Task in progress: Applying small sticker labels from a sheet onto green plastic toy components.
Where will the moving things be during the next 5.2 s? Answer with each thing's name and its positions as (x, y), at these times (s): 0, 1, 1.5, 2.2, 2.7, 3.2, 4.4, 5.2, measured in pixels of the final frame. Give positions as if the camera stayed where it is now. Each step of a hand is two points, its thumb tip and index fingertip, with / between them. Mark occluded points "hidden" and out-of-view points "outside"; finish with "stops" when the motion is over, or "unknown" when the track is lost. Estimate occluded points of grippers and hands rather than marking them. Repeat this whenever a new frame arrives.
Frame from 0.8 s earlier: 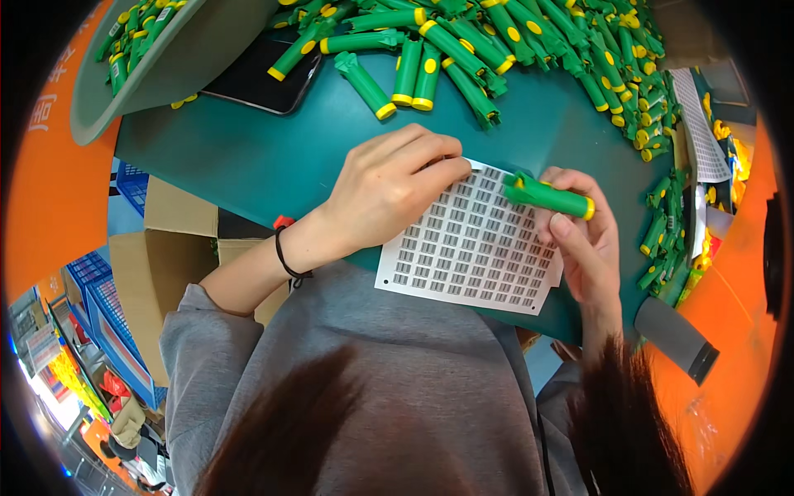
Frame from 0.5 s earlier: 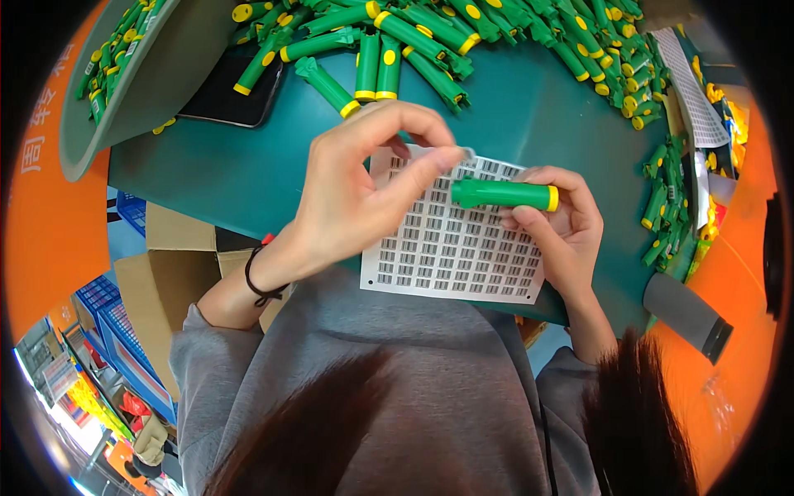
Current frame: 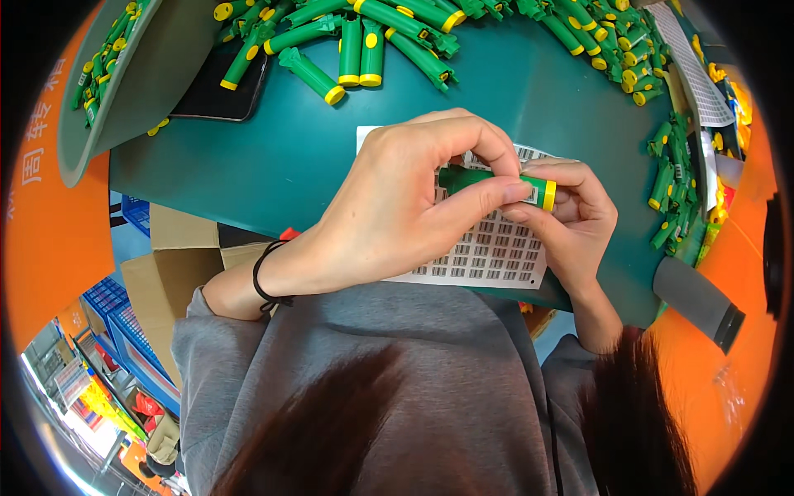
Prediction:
green toy tube with yellow cap: (419, 60) (419, 60) (530, 77) (523, 177) (524, 180) (507, 182) hidden hidden
green toy tube with yellow cap: (431, 9) (431, 9) (431, 9) (431, 9) (431, 9) (431, 9) (536, 142) (524, 168)
small barcode sticker: hidden hidden hidden hidden (548, 188) (520, 186) hidden hidden
right hand: (505, 218)/(525, 171) (493, 104)/(497, 69) (532, 103)/(531, 73) (530, 198)/(546, 155) (528, 201)/(541, 159) (523, 205)/(538, 147) (550, 173)/(564, 136) (530, 199)/(545, 153)

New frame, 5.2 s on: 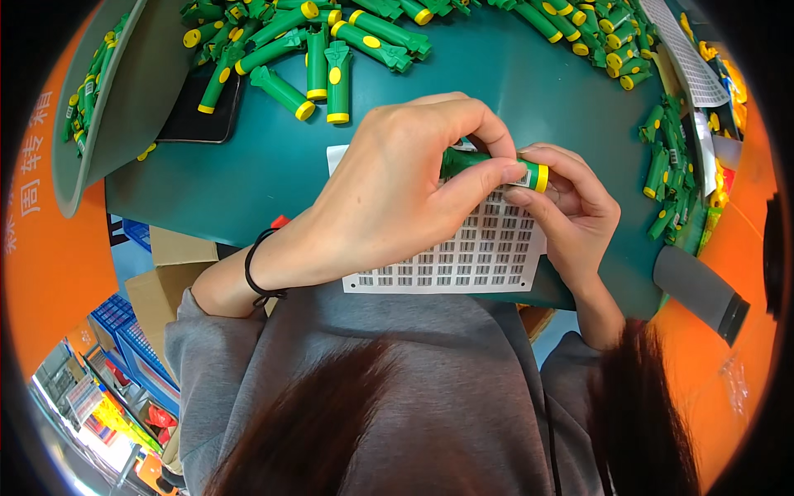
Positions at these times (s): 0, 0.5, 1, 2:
green toy tube with yellow cap: (496, 169) (490, 171) (482, 179) hidden
green toy tube with yellow cap: (391, 32) (391, 32) (391, 32) (564, 104)
left hand: (496, 170)/(492, 158) (499, 170)/(490, 156) (497, 175)/(501, 170) (453, 173)/(465, 156)
right hand: (510, 199)/(523, 149) (511, 197)/(520, 151) (499, 205)/(506, 148) (593, 117)/(576, 78)

